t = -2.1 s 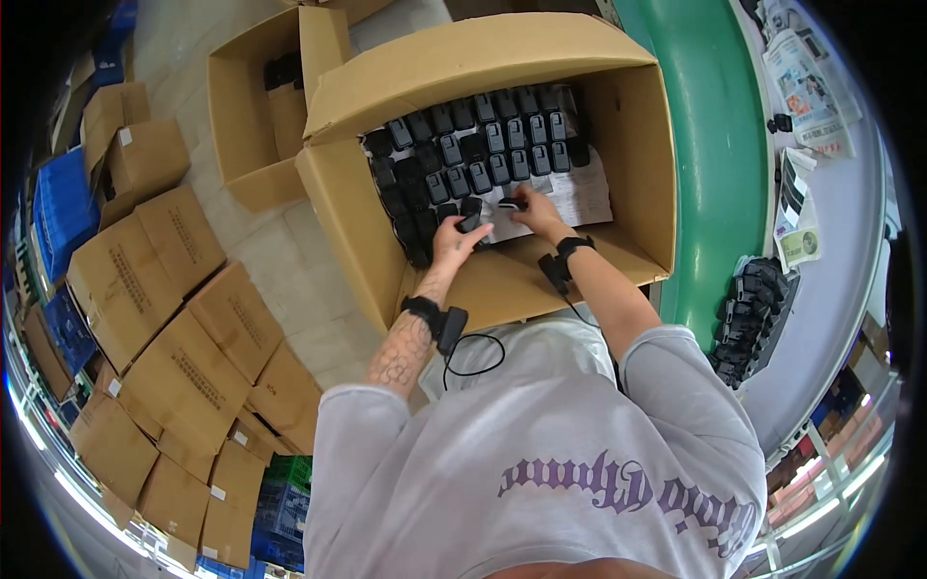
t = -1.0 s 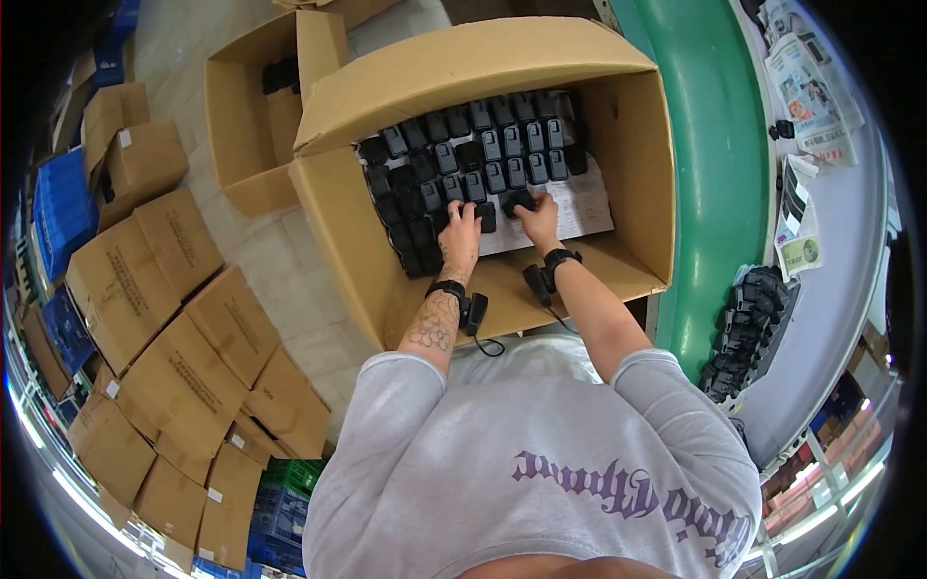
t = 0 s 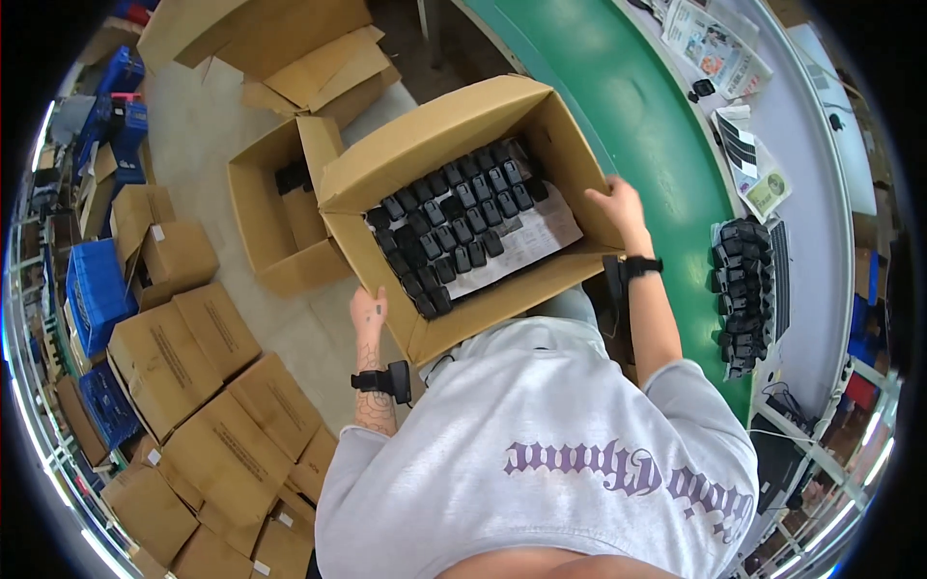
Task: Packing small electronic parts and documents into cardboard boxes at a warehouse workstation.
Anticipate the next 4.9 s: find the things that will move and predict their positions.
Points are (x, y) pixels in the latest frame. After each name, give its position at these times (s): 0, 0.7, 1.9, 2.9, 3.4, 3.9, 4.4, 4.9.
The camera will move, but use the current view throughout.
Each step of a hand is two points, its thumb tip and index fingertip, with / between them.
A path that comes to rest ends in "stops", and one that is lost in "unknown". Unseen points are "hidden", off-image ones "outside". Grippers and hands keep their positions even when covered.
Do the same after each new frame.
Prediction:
large open cardboard box: (463, 224) (459, 214) (456, 194) (459, 205) stops
pair of black plastic parts: hidden hidden (732, 271) (700, 279) (714, 261) (709, 260) (700, 261) (659, 241)
pair of black plastic parts: hidden hidden (745, 338) (737, 342) (741, 311) (730, 305) (725, 306) (729, 245)
left hand: (380, 290)/(372, 287) (369, 278)/(364, 273) (366, 201)/(337, 198) (686, 281)/(698, 274) (696, 265)/(716, 260) (692, 267)/(707, 265) (688, 276)/(697, 263) (653, 243)/(647, 224)
right hand: (594, 180)/(608, 174) (587, 194)/(598, 195) (679, 287)/(674, 284) (712, 334)/(712, 341) (702, 316)/(720, 307) (698, 311)/(712, 298) (698, 316)/(711, 303) (704, 268)/(712, 240)

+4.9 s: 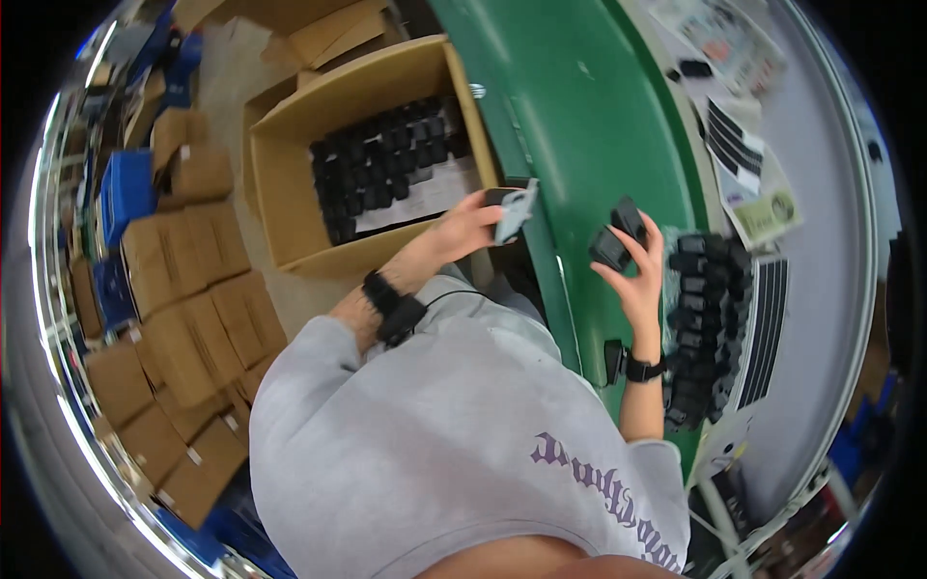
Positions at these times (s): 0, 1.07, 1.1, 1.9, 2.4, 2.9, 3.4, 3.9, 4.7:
pair of black plastic parts: (511, 210) (313, 366) (311, 365) (368, 132) (466, 163) (464, 181) (462, 177) (448, 170) hidden
pair of black plastic parts: (618, 236) (432, 188) (432, 189) (399, 163) (399, 163) (399, 163) (399, 163) (399, 163) hidden
left hand: (502, 212)/(520, 194) (301, 398)/(307, 369) (299, 396)/(305, 367) (377, 144)/(385, 128) (482, 170)/(465, 166) (486, 182)/(472, 176) (485, 178)/(469, 175) (472, 164)/(451, 161) (505, 184)/(509, 161)
right hand: (599, 267)/(615, 232) (449, 187)/(449, 190) (448, 187)/(448, 189) (475, 90)/(469, 82) (632, 361)/(634, 356) (626, 374)/(625, 370) (624, 368)/(624, 365) (614, 360)/(614, 358) (594, 394)/(598, 402)

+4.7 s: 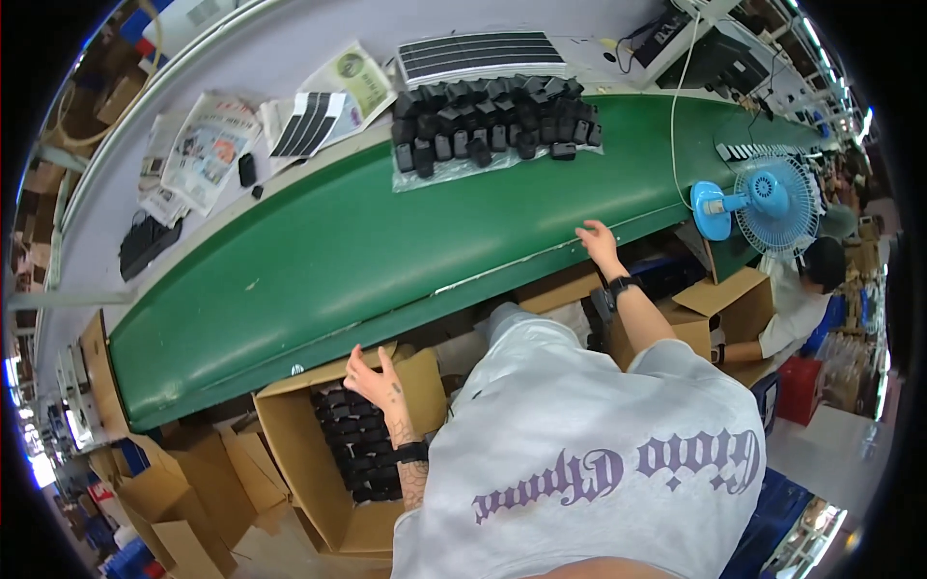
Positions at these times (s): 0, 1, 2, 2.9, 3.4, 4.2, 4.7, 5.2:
pair of black plastic parts: hidden (467, 157) (341, 400) (434, 456) (442, 453) (430, 425) (432, 430) (431, 438)
black plastic part: (562, 151) (544, 160) (524, 169) (409, 446) (438, 439) (426, 415) (428, 423) (419, 418)
left hand: (373, 353)/(353, 350) (475, 162)/(463, 147) (343, 398)/(345, 405) (434, 454)/(432, 459) (435, 446)/(445, 456) (439, 426)/(420, 424) (431, 430)/(421, 431) (404, 517)/(399, 513)
right hand: (576, 229)/(584, 221) (542, 166)/(547, 147) (515, 158)/(515, 153) (405, 452)/(398, 434) (437, 442)/(432, 426) (435, 414)/(421, 406) (435, 418)/(428, 417) (425, 408)/(414, 414)

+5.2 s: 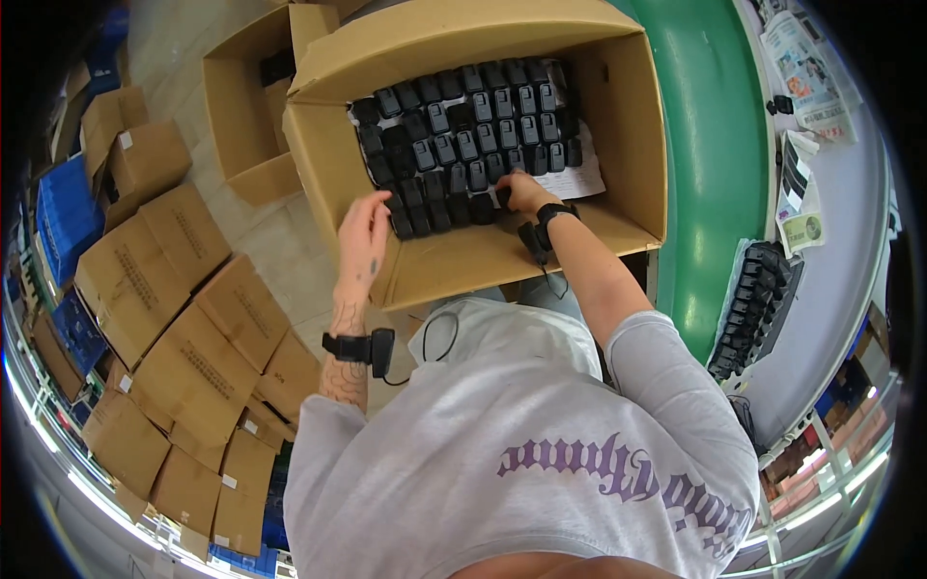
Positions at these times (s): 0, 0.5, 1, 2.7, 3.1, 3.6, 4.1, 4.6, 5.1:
black plastic part: (504, 197) (501, 198) (533, 218) hidden hidden hidden hidden hidden hidden
pair of black plastic parts: hidden hidden hidden (772, 277) (772, 276) (788, 279) (792, 215) (556, 181) (535, 186)
black plastic part: hidden hidden hidden (768, 299) (768, 298) (774, 306) (799, 302) (651, 217) (569, 182)
left hand: (391, 209)/(393, 199) (390, 252)/(397, 239) (501, 228)/(493, 218) (767, 282)/(777, 277) (768, 276)/(777, 277) (786, 281)/(797, 278) (787, 224)/(797, 180) (548, 201)/(535, 155) (538, 198)/(532, 175)
right hand: (510, 202)/(498, 184) (511, 193)/(502, 181) (727, 279)/(723, 259) (759, 304)/(771, 300) (760, 302)/(771, 298) (768, 311)/(779, 308) (793, 310)/(807, 306) (668, 225)/(668, 195) (579, 190)/(575, 171)

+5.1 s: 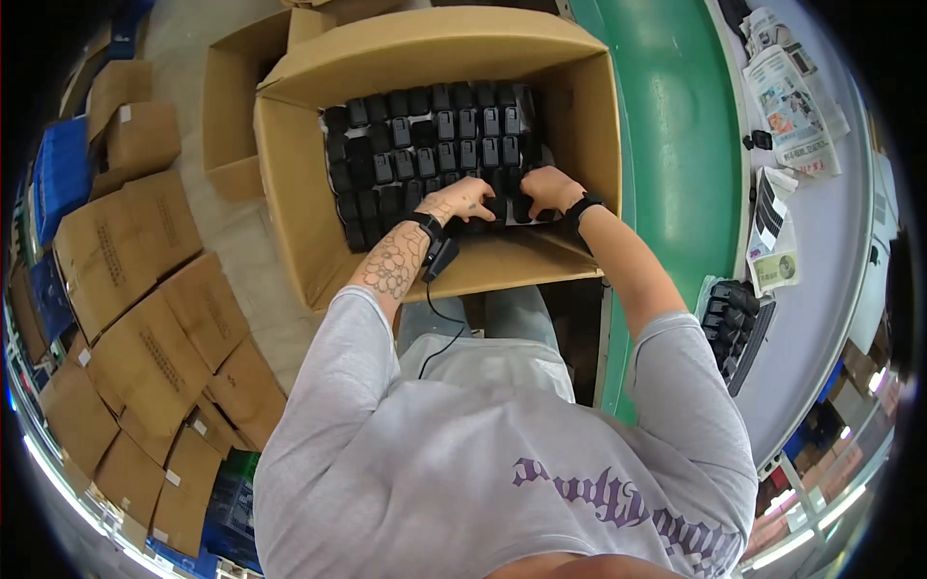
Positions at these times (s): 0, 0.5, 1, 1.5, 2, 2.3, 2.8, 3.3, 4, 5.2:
newspaper sheet with green advert: (775, 261) (775, 261) (775, 261) (775, 261) (754, 237) (772, 250) (829, 300) (781, 188) (470, 145) (440, 159)
left hand: (492, 220)/(489, 199) (493, 230)/(491, 213) (482, 220)/(482, 212) (471, 198)/(467, 199) (482, 243)/(476, 232) (493, 246)/(485, 235) (471, 237)/(468, 226) (513, 157)/(549, 178) (403, 248)/(402, 239) (386, 203)/(369, 166)
right hand: (535, 216)/(533, 196) (527, 226)/(524, 208) (530, 202)/(532, 188) (747, 280)/(741, 271) (757, 267)/(754, 279) (785, 284)/(781, 284) (827, 348)/(827, 350) (678, 267)/(689, 262) (413, 235)/(422, 223) (569, 203)/(595, 168)

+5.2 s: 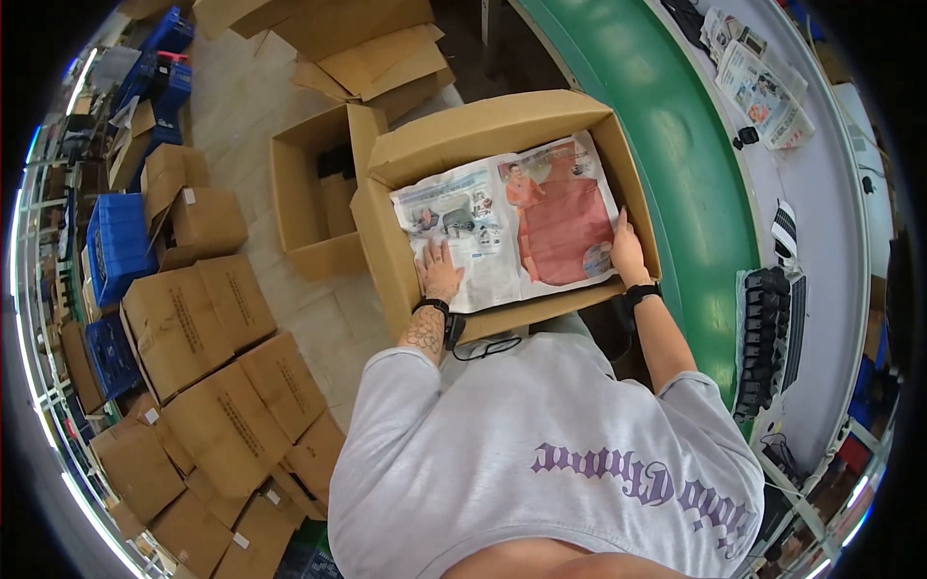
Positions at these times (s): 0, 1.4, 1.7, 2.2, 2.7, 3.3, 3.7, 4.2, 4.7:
newspaper sheet with green advert: (507, 224) (526, 227) (520, 220) (559, 216) stops
white sheet of black stickers: (785, 230) (785, 230) (785, 230) (785, 230) (778, 210) stops
black marker pen: hidden hidden hidden (759, 251) (759, 251) (779, 244) (695, 264) (761, 282) (742, 274)
left hand: (466, 267)/(448, 238) (466, 287)/(458, 290) (440, 317)/(435, 319) (446, 291)/(446, 288) (475, 261)/(474, 258) (566, 223)/(567, 218) (736, 266)/(731, 250) (800, 266)/(791, 260) (777, 251)/(769, 267)
right hand: (613, 242)/(626, 209) (571, 245)/(568, 246) (550, 254)/(550, 261) (770, 241)/(770, 241) (765, 233)/(766, 238) (782, 240)/(775, 247) (764, 260)/(757, 261) (799, 250)/(801, 258) (782, 239)/(783, 248)

